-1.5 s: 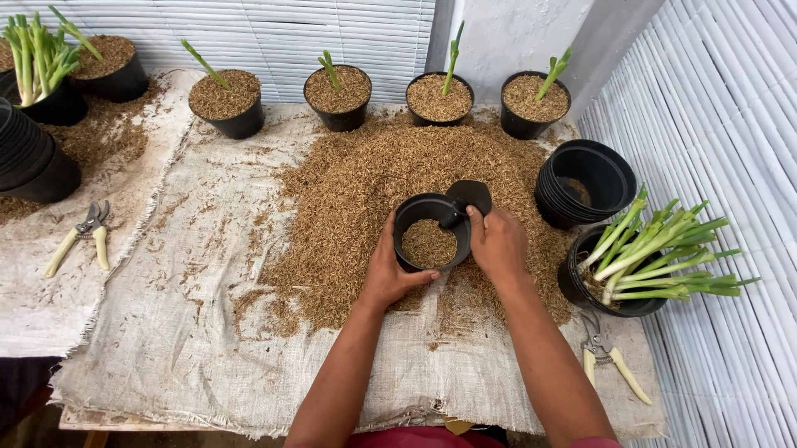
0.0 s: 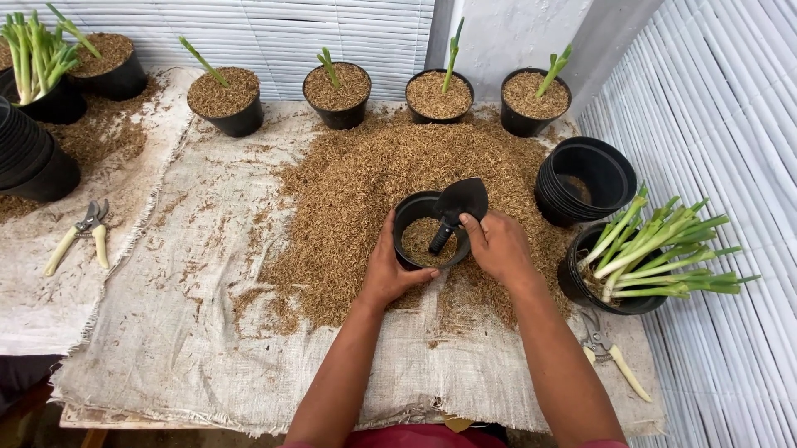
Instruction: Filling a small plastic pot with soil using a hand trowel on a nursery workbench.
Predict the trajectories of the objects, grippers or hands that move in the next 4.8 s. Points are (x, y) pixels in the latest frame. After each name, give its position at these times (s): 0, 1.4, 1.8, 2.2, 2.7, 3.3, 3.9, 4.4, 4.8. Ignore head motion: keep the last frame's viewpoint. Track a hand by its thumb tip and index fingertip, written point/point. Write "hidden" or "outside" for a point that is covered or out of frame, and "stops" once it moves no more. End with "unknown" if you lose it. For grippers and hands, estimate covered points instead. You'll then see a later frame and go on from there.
black hand trowel: (456, 209) (489, 182) (498, 186) (536, 216) (486, 215) (524, 216) (484, 215) (484, 210) (492, 212)
right hand: (464, 215)/(483, 243) (463, 208)/(468, 203) (505, 209)/(511, 198) (554, 232)/(566, 224) (485, 238)/(490, 235) (539, 233)/(541, 223) (488, 243)/(495, 244) (491, 232)/(492, 233) (500, 233)/(501, 231)

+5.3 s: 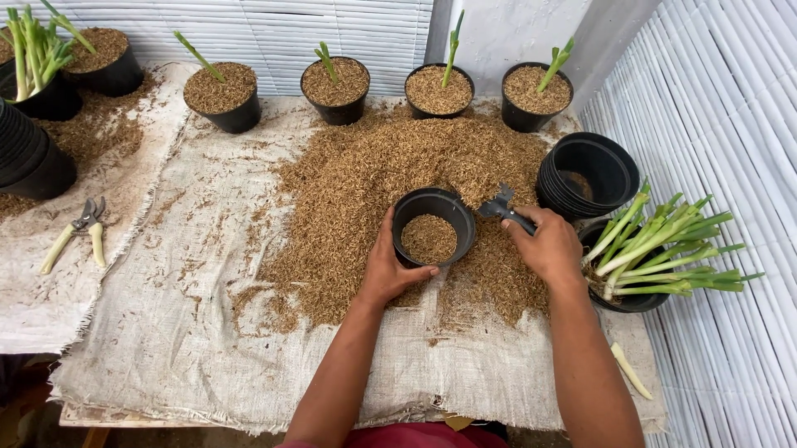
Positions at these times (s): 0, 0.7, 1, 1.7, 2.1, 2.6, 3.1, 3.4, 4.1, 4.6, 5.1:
black hand trowel: (497, 205) (474, 236) (491, 232) (470, 163) (445, 198) (467, 197) (466, 191) (454, 193) (436, 202) (472, 197) (469, 201)
right hand: (512, 226)/(517, 215) (498, 253)/(497, 250) (515, 250)/(519, 252) (473, 184)/(476, 183) (440, 209)/(454, 236) (464, 208)/(482, 230) (466, 197)/(485, 227) (461, 201)/(463, 225) (445, 212)/(446, 215) (479, 205)/(486, 223) (477, 212)/(499, 239)

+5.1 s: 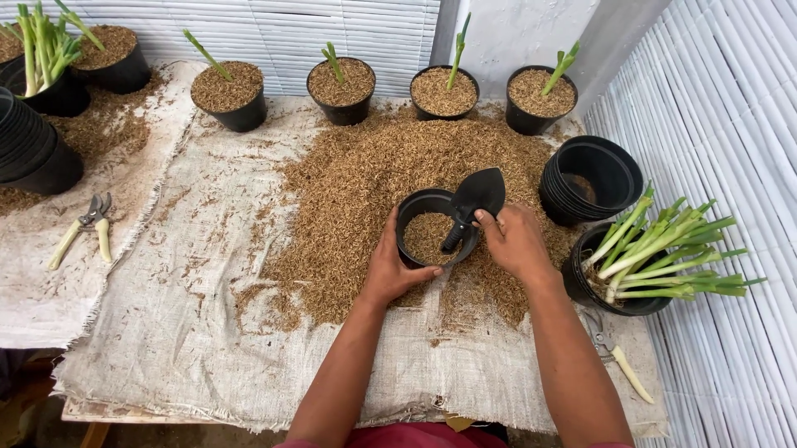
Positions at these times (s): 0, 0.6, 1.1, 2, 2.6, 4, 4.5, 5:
black hand trowel: (472, 203) (477, 202) (469, 191) (465, 206) (438, 215) (474, 193) (481, 196) (465, 204)
right hand: (480, 214)/(502, 241) (478, 210)/(490, 236) (474, 200)/(482, 223) (469, 215)/(491, 244) (443, 218)/(457, 247) (476, 204)/(488, 226) (493, 206)/(510, 231) (472, 209)/(482, 239)

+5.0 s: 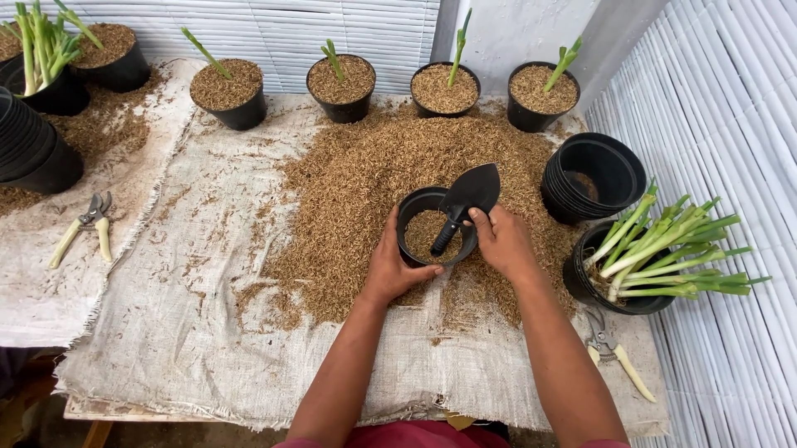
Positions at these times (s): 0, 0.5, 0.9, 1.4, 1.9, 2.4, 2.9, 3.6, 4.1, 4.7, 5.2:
black hand trowel: (466, 202) (448, 200) (436, 199) (447, 193) (478, 181) (474, 190) (454, 199) (476, 186) (472, 196) (475, 201) (457, 199)
right hand: (473, 206)/(483, 237) (457, 207)/(466, 239) (445, 208)/(460, 236) (458, 201)/(455, 220) (489, 195)/(490, 215) (495, 199)/(487, 213) (466, 202)/(468, 228) (490, 196)/(488, 216) (486, 206)/(491, 227) (490, 205)/(486, 224) (471, 203)/(469, 222)

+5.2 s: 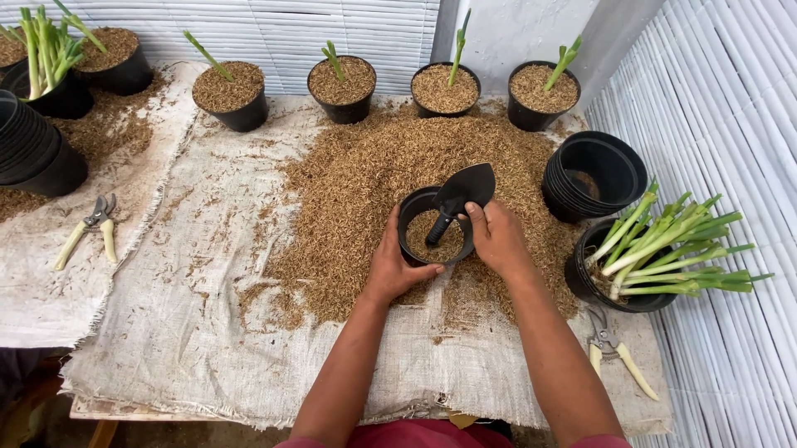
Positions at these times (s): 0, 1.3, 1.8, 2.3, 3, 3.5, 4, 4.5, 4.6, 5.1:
black hand trowel: (458, 198) (446, 203) (475, 193) (479, 195) (467, 193) (446, 186) (430, 199) (456, 197) (461, 197) (457, 222)
right hand: (472, 202)/(470, 221) (457, 209)/(475, 238) (486, 202)/(489, 222) (490, 205)/(493, 225) (478, 201)/(483, 219) (459, 193)/(457, 213) (438, 208)/(448, 231) (466, 203)/(472, 227) (471, 205)/(476, 225) (449, 229)/(460, 229)

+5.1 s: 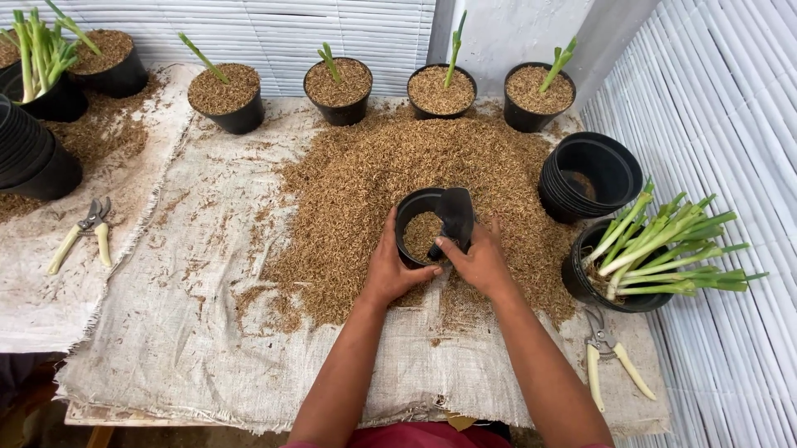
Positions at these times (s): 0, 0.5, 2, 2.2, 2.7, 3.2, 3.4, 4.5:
black hand trowel: (455, 223) (522, 167) (505, 198) (513, 204) (497, 231) (487, 218) (486, 213) (493, 219)
right hand: (446, 230)/(457, 230) (525, 197)/(544, 162) (512, 222)/(521, 204) (524, 225)/(521, 207) (509, 257)/(513, 267) (483, 243)/(488, 239) (484, 236)/(489, 235) (505, 247)/(511, 231)

